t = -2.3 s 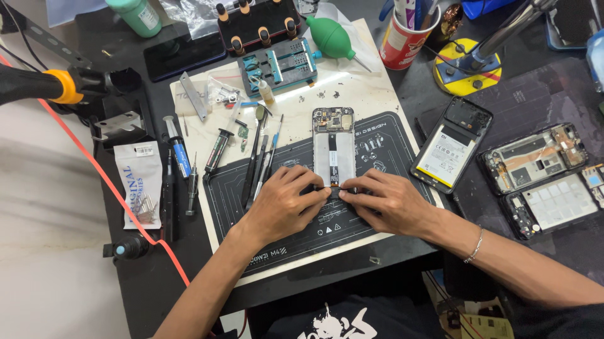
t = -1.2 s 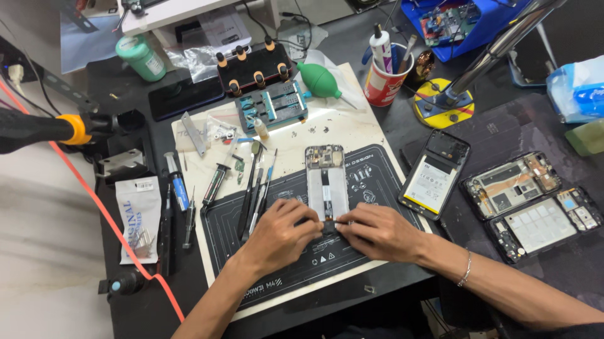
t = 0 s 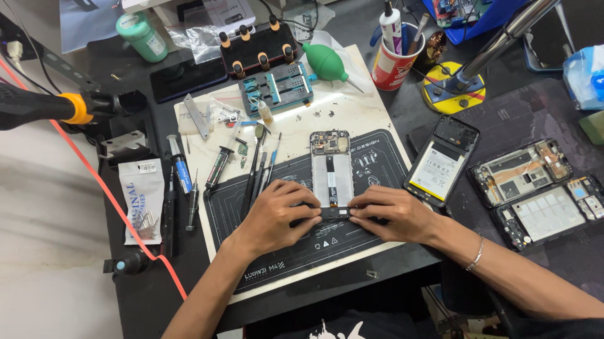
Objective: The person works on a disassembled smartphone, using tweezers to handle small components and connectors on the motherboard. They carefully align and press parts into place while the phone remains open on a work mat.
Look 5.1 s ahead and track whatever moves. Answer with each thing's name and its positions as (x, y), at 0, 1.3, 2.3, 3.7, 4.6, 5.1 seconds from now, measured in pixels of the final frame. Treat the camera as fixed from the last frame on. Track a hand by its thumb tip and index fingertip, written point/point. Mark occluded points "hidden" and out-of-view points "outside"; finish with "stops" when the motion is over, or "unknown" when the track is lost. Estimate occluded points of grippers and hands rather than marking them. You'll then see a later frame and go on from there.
black tweezers: (258, 185) (258, 185) (258, 185) (244, 175) (247, 174) (242, 169)
small black-handled brush: (253, 172) (253, 172) (253, 172) (253, 172) (248, 158) (247, 155)
left hand: (318, 220)/(316, 217) (316, 215)/(311, 213) (273, 197)/(263, 190) (264, 188)/(256, 183) (267, 178)/(255, 173) (261, 172)/(249, 168)
right hand: (355, 223)/(355, 216) (354, 217)/(352, 210) (344, 206)/(343, 202) (287, 200)/(271, 171) stops

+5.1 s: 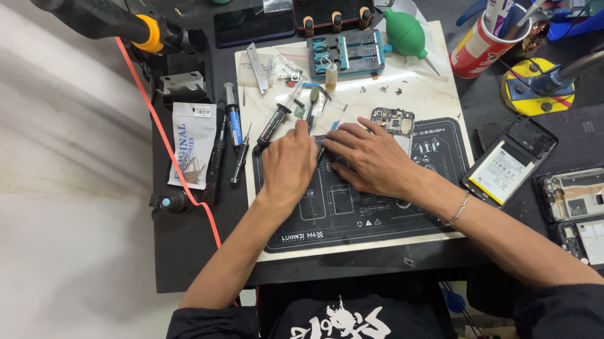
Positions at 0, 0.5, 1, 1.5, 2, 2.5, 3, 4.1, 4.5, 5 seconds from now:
precision screwdriver with blue tape: (322, 153) (320, 156) (328, 155) (329, 153) (344, 159) (340, 136) (351, 107) (354, 98) (352, 89) (369, 60)
black tweezers: (311, 125) (308, 128) (306, 130) (313, 129) (314, 147) stops
slim silver metal tool: hidden hidden (315, 130) (316, 131) (302, 164) stops
small black-handled brush: (310, 115) (300, 110) (302, 125) (300, 137) stops
left hand: (313, 138)/(301, 133) (307, 144)/(302, 132) (328, 172)/(312, 163) (329, 162)/(318, 159) (341, 168)/(332, 164) (329, 143)/(324, 137) (341, 109)/(336, 102) (346, 86)/(338, 91) (344, 70)/(339, 77) (358, 43)/(359, 37)
right hand: (336, 168)/(327, 141) (341, 173)/(329, 143) (367, 163)/(361, 136) (382, 147)/(380, 116) (390, 145)/(386, 135) (400, 139)/(399, 131) (415, 121)/(419, 111) (418, 115)/(415, 108) (418, 111)/(417, 105) (417, 107)/(418, 106)

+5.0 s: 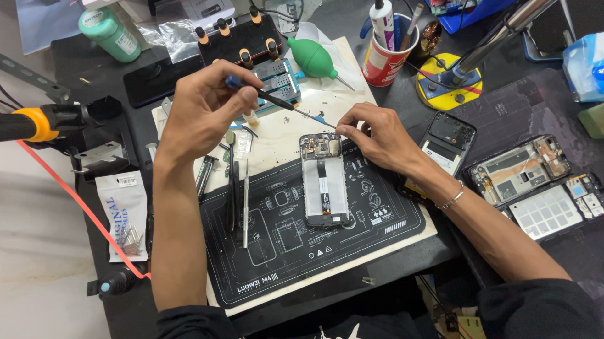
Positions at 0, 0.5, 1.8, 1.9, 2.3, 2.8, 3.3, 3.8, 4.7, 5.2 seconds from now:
precision screwdriver with blue tape: (277, 101) (269, 88) (271, 93) (271, 93) (271, 96) (270, 99) (266, 101) (261, 101) (277, 104) (276, 105)
left hand: (257, 92)/(258, 84) (248, 74)/(251, 74) (254, 82)/(254, 80) (253, 82)/(255, 80) (253, 83)/(255, 81) (251, 88)/(253, 85) (246, 93)/(249, 87) (238, 89)/(239, 85) (257, 93)/(260, 90) (253, 91)/(255, 90)
right hand: (340, 130)/(342, 127) (346, 124)/(347, 122) (357, 130)/(326, 112) (358, 130)/(325, 110) (359, 135)/(322, 116) (359, 133)/(325, 113) (360, 138)/(325, 120) (356, 134)/(332, 115) (345, 134)/(339, 120) (338, 142)/(336, 134)

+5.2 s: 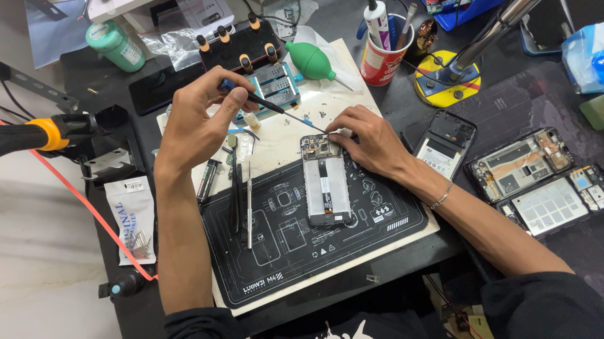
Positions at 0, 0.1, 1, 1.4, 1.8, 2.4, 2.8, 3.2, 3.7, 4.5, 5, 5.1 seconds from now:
opened smartphone chassis with motherboard: (326, 179) (326, 179) (326, 179) (326, 179) (326, 179) (326, 179) (326, 179) (320, 175) (321, 174) (324, 175) (345, 160) (345, 159)
small black speaker cover module: (330, 218) (330, 218) (330, 218) (330, 218) (330, 218) (330, 218) (330, 218) (325, 215) (321, 215) (320, 215) (332, 198) (332, 197)
precision screwdriver with blue tape: (269, 105) (268, 104) (270, 104) (268, 103) (267, 102) (266, 108) (267, 137) (281, 167) (294, 181) (292, 180) (297, 174) (298, 172)
left hand: (246, 92)/(249, 90) (246, 92)/(249, 90) (245, 90)/(249, 89) (241, 88)/(244, 87) (241, 89)/(244, 86) (243, 93)/(244, 90) (257, 115)/(254, 117) (277, 153)/(272, 146) (297, 169)/(285, 158) (294, 168)/(283, 161) (297, 162)/(288, 155) (298, 160)/(290, 154)
right hand: (334, 139)/(331, 132) (333, 140)/(331, 132) (333, 137)/(334, 132) (334, 133)/(334, 131) (333, 133)/(333, 130) (328, 140)/(328, 136) (332, 174)/(325, 158) (338, 210)/(330, 197) (343, 225)/(333, 217) (344, 231)/(325, 216) (355, 214)/(334, 200) (355, 215)/(334, 200)

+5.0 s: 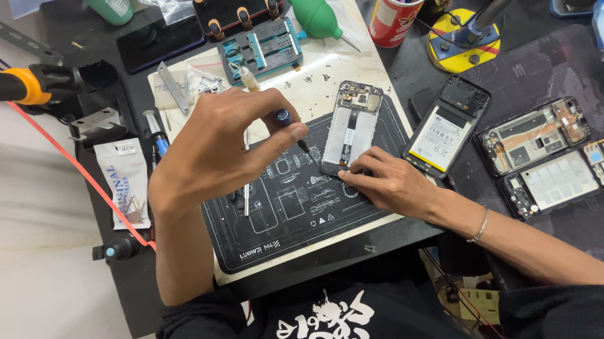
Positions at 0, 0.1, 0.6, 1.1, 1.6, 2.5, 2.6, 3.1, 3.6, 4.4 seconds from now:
precision screwdriver with blue tape: (302, 145) (303, 143) (307, 137) (317, 135) (331, 138) (336, 147) stops
left hand: (302, 132)/(292, 124) (304, 130)/(294, 123) (303, 122)/(295, 116) (310, 121)/(305, 115) (323, 126)/(319, 117) (322, 154)/(325, 136) (322, 148)/(321, 132) (320, 146)/(317, 130) (322, 143)/(319, 127) (318, 148)/(318, 129)
right hand: (361, 188)/(339, 173) (360, 189)/(339, 173) (364, 188)/(342, 176) (357, 187)/(357, 175) (357, 180)/(355, 167) (363, 168)/(364, 161) (363, 171)/(363, 162) (363, 169)/(366, 163) stops

